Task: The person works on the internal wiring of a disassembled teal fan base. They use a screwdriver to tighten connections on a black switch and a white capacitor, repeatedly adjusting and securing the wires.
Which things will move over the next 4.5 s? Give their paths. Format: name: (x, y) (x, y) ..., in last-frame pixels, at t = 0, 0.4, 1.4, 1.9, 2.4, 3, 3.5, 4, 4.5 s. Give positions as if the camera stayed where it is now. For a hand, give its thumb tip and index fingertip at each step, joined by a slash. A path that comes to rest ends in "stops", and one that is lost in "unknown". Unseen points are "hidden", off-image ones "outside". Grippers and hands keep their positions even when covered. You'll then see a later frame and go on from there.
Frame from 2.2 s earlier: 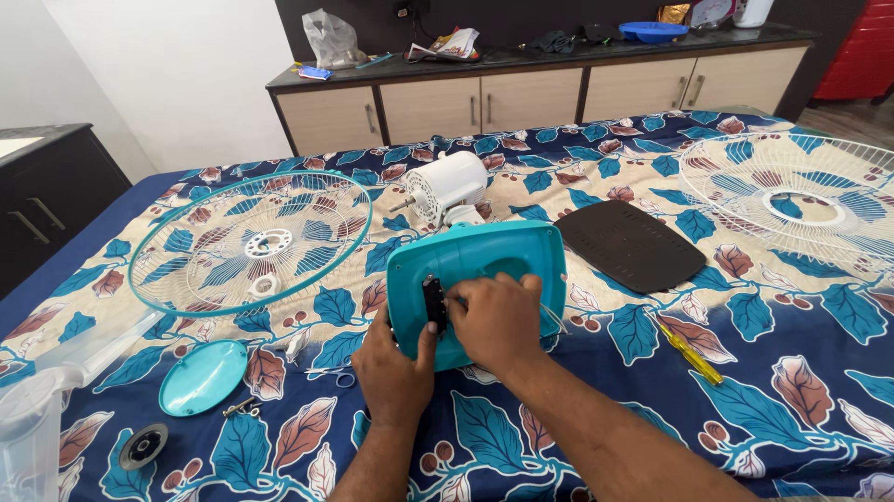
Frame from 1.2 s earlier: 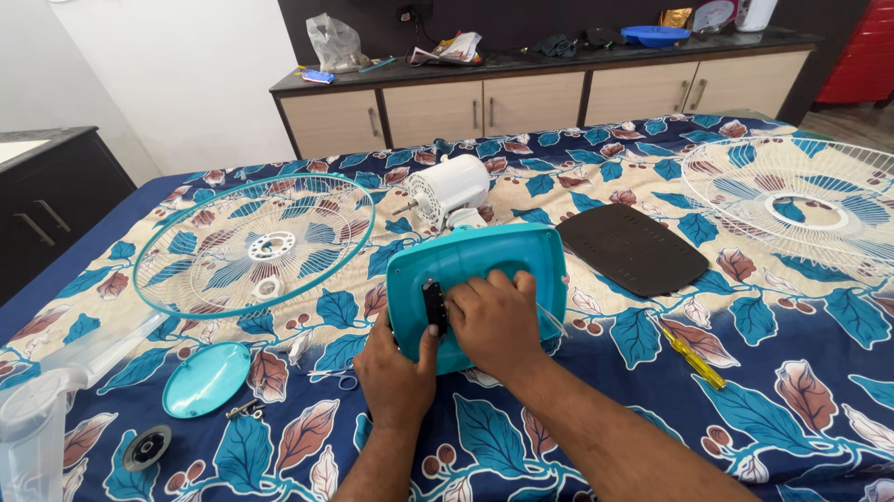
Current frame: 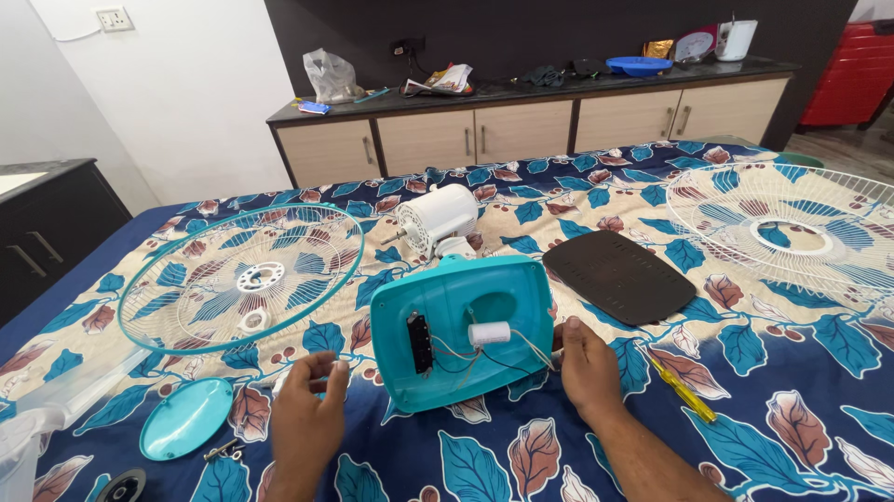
small metal scissors: (321, 413) (321, 413) (321, 413) (321, 413) (321, 413) (321, 413) (321, 413) (335, 408) (340, 414)
left hand: (339, 364)/(328, 360) (326, 404)/(311, 389) (468, 401)/(458, 397) (473, 407)/(468, 403) (475, 409)/(467, 403) (472, 403)/(464, 408) (462, 401)/(439, 420) (348, 406)/(334, 396) (330, 417)/(340, 407)
right hand: (571, 319)/(551, 340) (570, 322)/(559, 326) (546, 350)/(569, 333) (486, 411)/(472, 389) (485, 409)/(480, 394) (481, 410)/(479, 397) (484, 412)/(477, 397) (483, 410)/(479, 396) (478, 409)/(479, 401)

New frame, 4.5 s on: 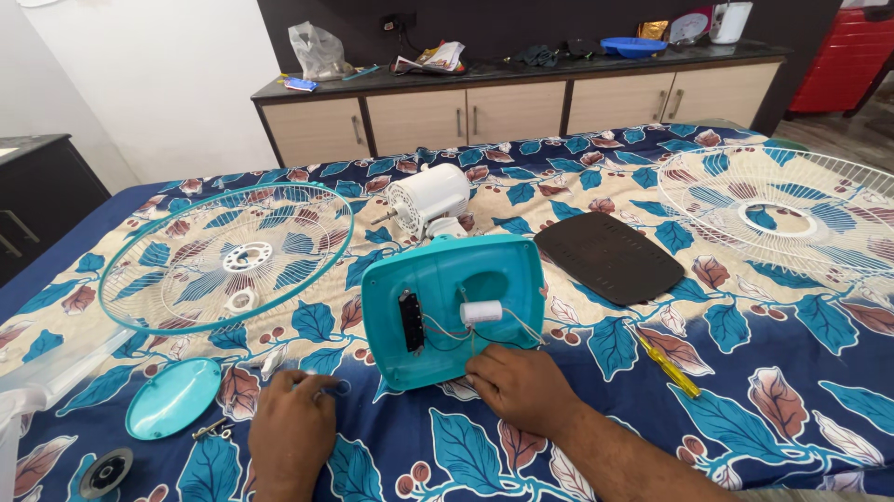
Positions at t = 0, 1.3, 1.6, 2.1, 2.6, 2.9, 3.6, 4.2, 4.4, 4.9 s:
small metal scissors: (332, 389) (338, 385) (340, 386) (319, 359) (444, 366) (436, 378) (437, 376) (453, 383) (457, 385) (465, 390)
left hand: (322, 392)/(333, 382) (333, 393)/(323, 365) (335, 400)/(323, 389) (316, 375)/(302, 372) (431, 387)/(425, 359) (421, 385)/(423, 371) (458, 394)/(434, 380) (473, 410)/(445, 387) (477, 413)/(450, 389) (476, 412)/(453, 408)
right hand: (470, 383)/(471, 375) (473, 380)/(477, 374) (473, 380)/(477, 373) (473, 379)/(477, 372) (474, 374)/(476, 364) (479, 368)/(482, 361) stops

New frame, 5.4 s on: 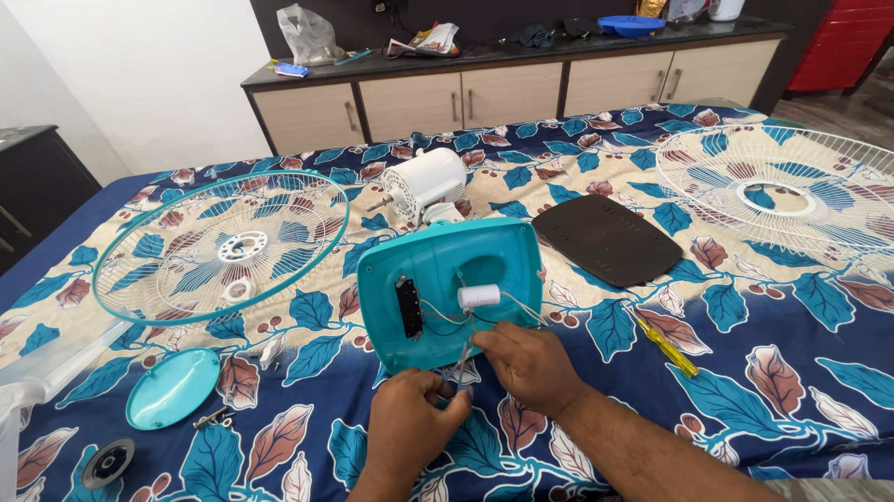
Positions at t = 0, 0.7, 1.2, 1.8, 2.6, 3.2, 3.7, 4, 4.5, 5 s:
small metal scissors: (460, 374) (462, 373) (464, 370) (464, 370) (468, 369) (464, 365) (463, 364) (442, 370) (398, 372) (355, 374)
left hand: (467, 398)/(445, 394) (474, 402)/(445, 400) (474, 400)/(443, 405) (475, 398)/(447, 404) (477, 399)/(449, 400) (476, 397)/(445, 406) (472, 393)/(445, 407) (446, 390)/(432, 390) (294, 383)/(288, 386) (369, 377)/(361, 368)
right hand: (480, 349)/(475, 339) (479, 350)/(476, 340) (479, 348)/(477, 339) (478, 349)/(476, 342) (480, 346)/(478, 342) (479, 348)/(479, 342) (479, 348)/(479, 341) (477, 347)/(479, 341) (477, 367)/(482, 359) (479, 365)/(477, 354)

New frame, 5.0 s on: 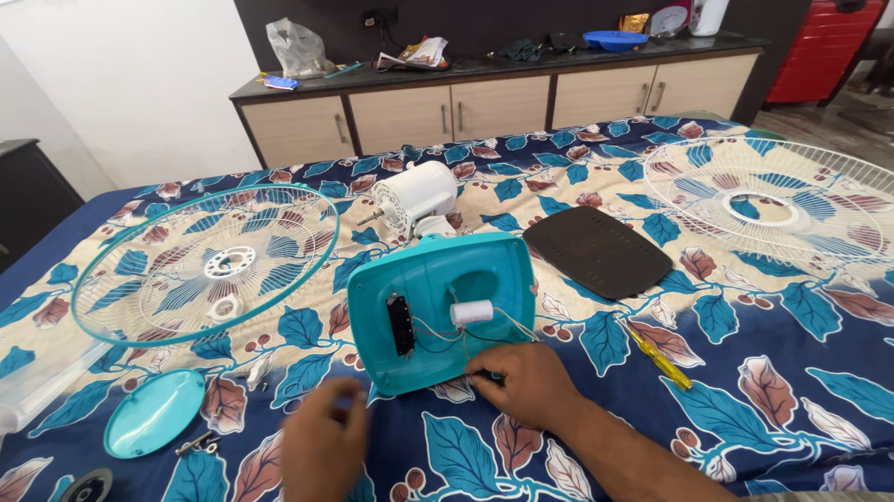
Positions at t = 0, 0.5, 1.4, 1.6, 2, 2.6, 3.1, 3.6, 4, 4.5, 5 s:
small metal scissors: (346, 394) (304, 397) stops
left hand: (360, 397)/(352, 387) (476, 366)/(487, 363) (469, 363)/(480, 374) stops
right hand: (472, 382)/(470, 371) (488, 374)/(488, 371) (484, 386)/(482, 361) (483, 376)/(486, 371) (484, 363)/(492, 376) (479, 393)/(475, 369) (477, 387)/(472, 369) (479, 375)/(489, 385) (486, 390)/(483, 362) (479, 374)/(487, 377) (486, 391)/(479, 361)

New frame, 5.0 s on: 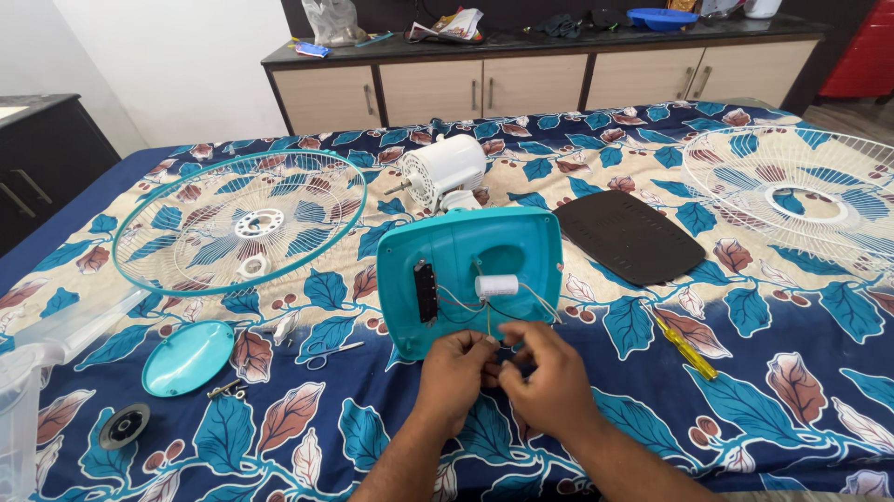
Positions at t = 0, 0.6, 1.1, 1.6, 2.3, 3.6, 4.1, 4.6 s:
thin yellowish wire: (489, 321) (490, 320) (488, 318) (490, 316) (490, 316) (480, 308) (453, 290) (447, 282)
left hand: (491, 337)/(501, 348) (492, 335)/(502, 351) (491, 336)/(498, 349) (493, 333)/(501, 349) (494, 334)/(503, 349) (475, 327)/(486, 337) (411, 315)/(365, 300) (429, 316)/(379, 283)
right hand: (508, 359)/(503, 329) (503, 345)/(508, 347) (515, 328)/(521, 349) (505, 337)/(516, 346) (501, 340)/(509, 342) (486, 321)/(483, 310) (460, 302)/(458, 290) (455, 281)/(454, 274)

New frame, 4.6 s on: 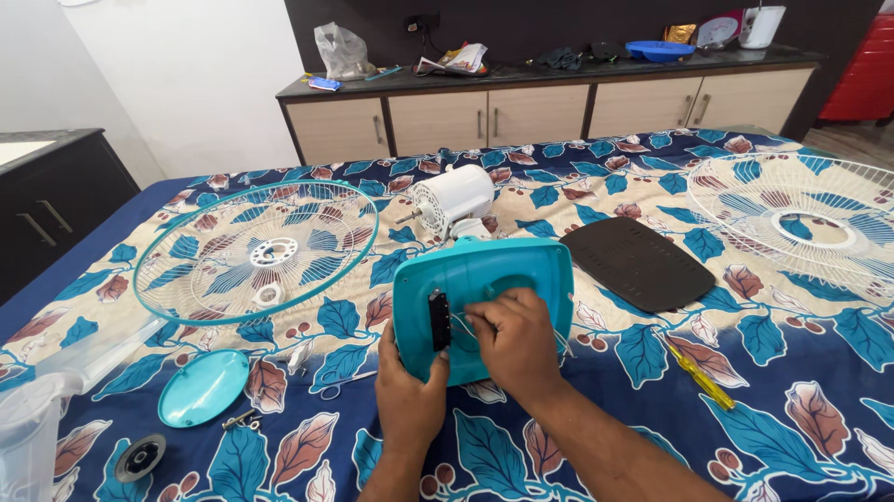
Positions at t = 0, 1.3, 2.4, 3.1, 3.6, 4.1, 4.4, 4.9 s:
thin yellowish wire: (461, 318) (490, 347) (489, 342) (489, 340) (489, 341) (488, 341) (486, 341) (468, 317)
left hand: (442, 351)/(393, 317) (450, 371)/(379, 325) (468, 360)/(465, 357) (462, 354)/(456, 374) (472, 359)/(462, 353) (467, 354)/(459, 361) (460, 353)/(450, 369) (437, 345)/(386, 322)
right hand: (468, 317)/(468, 310) (488, 361)/(495, 369) (477, 364)/(485, 359) (477, 362)/(479, 358) (480, 361)/(482, 356) (474, 363)/(479, 360) (476, 360)/(480, 354) (475, 320)/(472, 314)

